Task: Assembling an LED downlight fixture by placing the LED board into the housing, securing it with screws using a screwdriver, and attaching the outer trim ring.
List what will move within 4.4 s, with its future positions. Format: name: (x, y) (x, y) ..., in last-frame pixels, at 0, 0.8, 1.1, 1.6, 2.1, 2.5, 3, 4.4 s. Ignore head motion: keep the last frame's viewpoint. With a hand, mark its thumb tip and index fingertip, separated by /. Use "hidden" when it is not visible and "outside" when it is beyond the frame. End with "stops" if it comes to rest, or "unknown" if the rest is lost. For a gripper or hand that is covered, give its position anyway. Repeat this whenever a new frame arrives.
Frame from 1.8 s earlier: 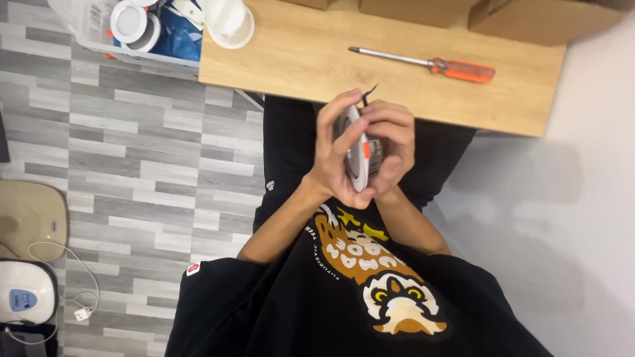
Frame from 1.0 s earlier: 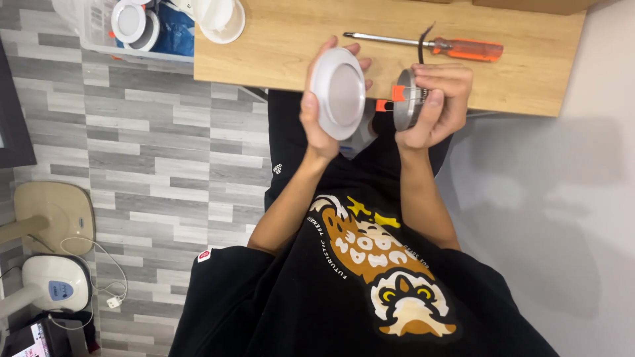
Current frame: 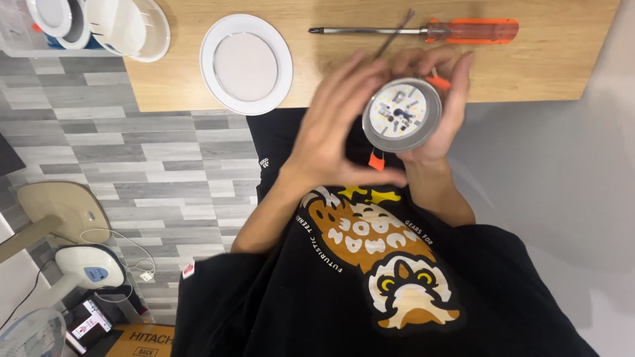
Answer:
grey LED housing with orange clips and wire: (402, 114) (382, 93) (376, 86) (373, 82) (374, 82) stops
orange-handled screwdriver: (432, 31) (434, 44) (550, 61) (543, 103) (519, 97) (477, 106) (477, 86) (462, 129)
left hand: (408, 189)/(372, 81) (404, 125)/(377, 58) (400, 118)/(369, 51) (394, 106)/(368, 49) (395, 101)/(369, 47) (398, 103)/(373, 47) stops
right hand: (469, 58)/(423, 76) (455, 53)/(479, 34) (584, 65)/(592, 57) (629, 132)/(586, 106) (619, 126)/(604, 90) (543, 154)/(527, 111) (487, 107)/(510, 54) (496, 188)/(469, 125)

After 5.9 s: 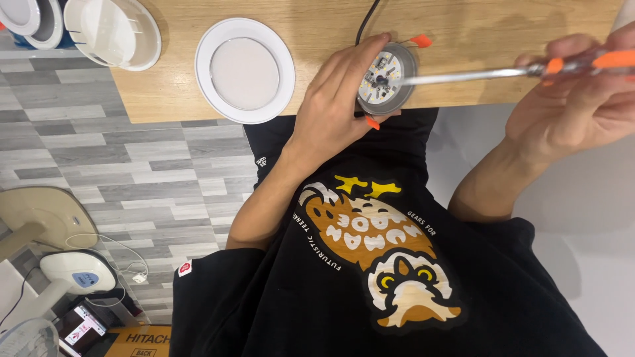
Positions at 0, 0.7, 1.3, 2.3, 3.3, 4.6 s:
grey LED housing with orange clips and wire: (386, 78) (391, 92) (411, 143) (406, 161) (416, 164) (398, 167)
orange-handled screwdriver: (551, 68) (513, 118) (467, 134) (453, 167) (442, 169) (440, 186)
left hand: (406, 105)/(384, 43) (408, 124)/(392, 53) (413, 204)/(399, 119) (359, 166)/(388, 134) (374, 185)/(395, 148) (394, 199)/(390, 174)
right hand: (623, 71)/(607, 40) (572, 56)/(582, 23) (453, 131)/(429, 112) (483, 142)/(447, 125) (485, 135)/(447, 134) (419, 177)/(428, 152)

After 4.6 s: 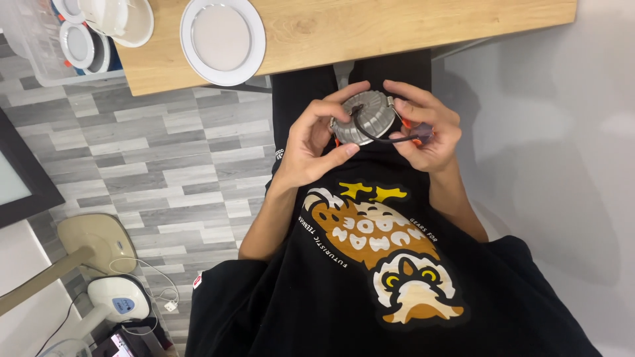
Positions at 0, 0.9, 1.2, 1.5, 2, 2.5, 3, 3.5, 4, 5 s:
grey LED housing with orange clips and wire: (363, 117) (349, 106) (348, 110) (345, 111) (348, 112) (339, 110) (337, 111) (337, 111) (339, 115) (340, 117)
orange-handled screwdriver: (413, 137) (438, 135) (436, 133) (433, 131) (430, 127) (426, 126) stops
left hand: (360, 147)/(352, 121) (363, 131)/(348, 106) (360, 135)/(345, 105) (359, 135)/(342, 101) (360, 137)/(344, 104) (353, 136)/(334, 100) (351, 135)/(341, 118) (352, 134)/(341, 116) (352, 136)/(344, 127) (355, 141)/(334, 123)
right hand: (391, 131)/(394, 102) (429, 112)/(430, 101) (431, 102)/(425, 97) (427, 101)/(424, 100) (427, 94)/(421, 100) (416, 101)/(409, 104) (410, 102)/(404, 107) stops

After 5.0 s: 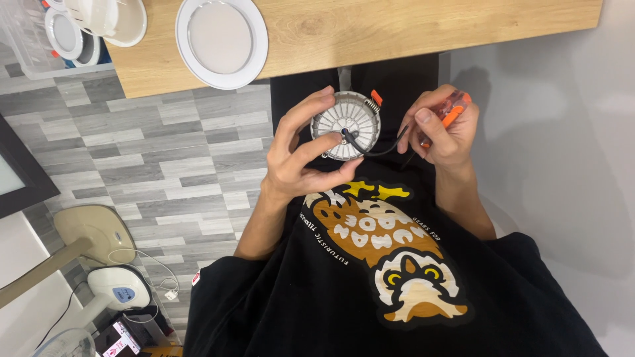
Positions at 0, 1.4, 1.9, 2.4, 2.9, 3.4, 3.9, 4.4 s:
grey LED housing with orange clips and wire: (345, 125) outside hidden hidden hidden hidden hidden hidden
white trim ring: (221, 39) (221, 39) (221, 39) (221, 39) (224, 36) (344, 92) (395, 93) (409, 97)
frosted diffuser disc: (220, 38) (220, 38) (220, 38) (220, 38) (222, 37) (339, 98) (347, 68) outside
orange-handled screwdriver: (433, 136) outside outside outside outside stops
left hand: (362, 152)/(340, 136) (102, 42)/outside unknown
right hand: (422, 110)/(413, 114) outside outside outside outside (374, 86)/(353, 62) (439, 89)/(400, 73) (451, 93)/(412, 80)

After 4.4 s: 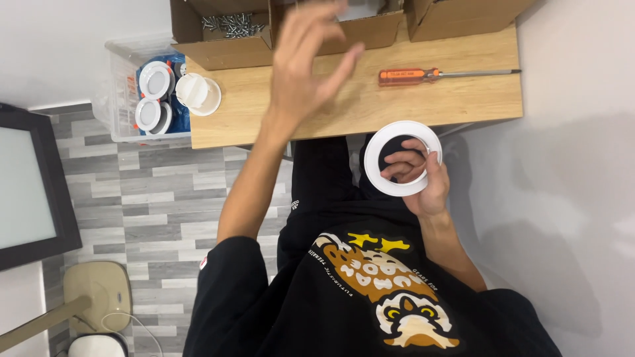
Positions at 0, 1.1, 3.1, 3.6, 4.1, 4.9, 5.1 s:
white trim ring: (403, 159) (378, 138) hidden hidden hidden hidden hidden
left hand: (360, 50)/(342, 42) (353, 156)/(353, 125) (348, 201)/(349, 195) (368, 218)/(357, 200) (363, 219)/(360, 187) (312, 160)/(302, 153) (290, 155)/(290, 164)
right hand: (433, 154)/(404, 145) (397, 149)/(408, 131) unknown

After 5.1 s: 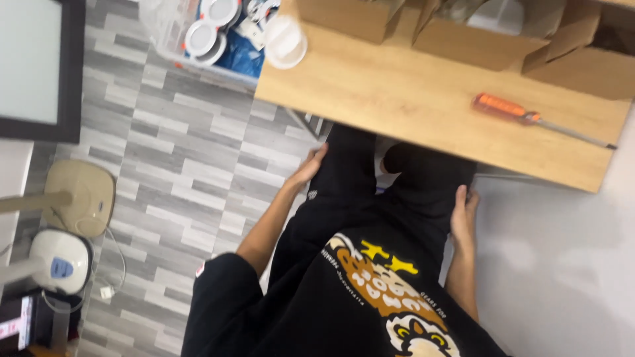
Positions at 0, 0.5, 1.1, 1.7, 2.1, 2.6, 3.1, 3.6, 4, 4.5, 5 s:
assembled downlight with orange clips: (201, 39) (201, 39) (201, 39) (201, 39) (201, 39) (207, 42) (213, 46) (175, 52) (224, 133) (389, 183) (422, 178)
left hand: (333, 137)/(324, 145) (328, 119)/(329, 131) (338, 107)/(336, 121) (307, 152)/(306, 156) (214, 53)/(212, 61) unknown
right hand: (464, 180)/(471, 188) (448, 155)/(456, 158) (444, 172)/(451, 173) (447, 177)/(464, 176) (432, 167)/(451, 159) (433, 158)/(456, 153) (436, 153)/(464, 152) (439, 155)/(469, 153) (410, 170)/(417, 158) (388, 207)/(397, 164) (430, 195)/(440, 153)

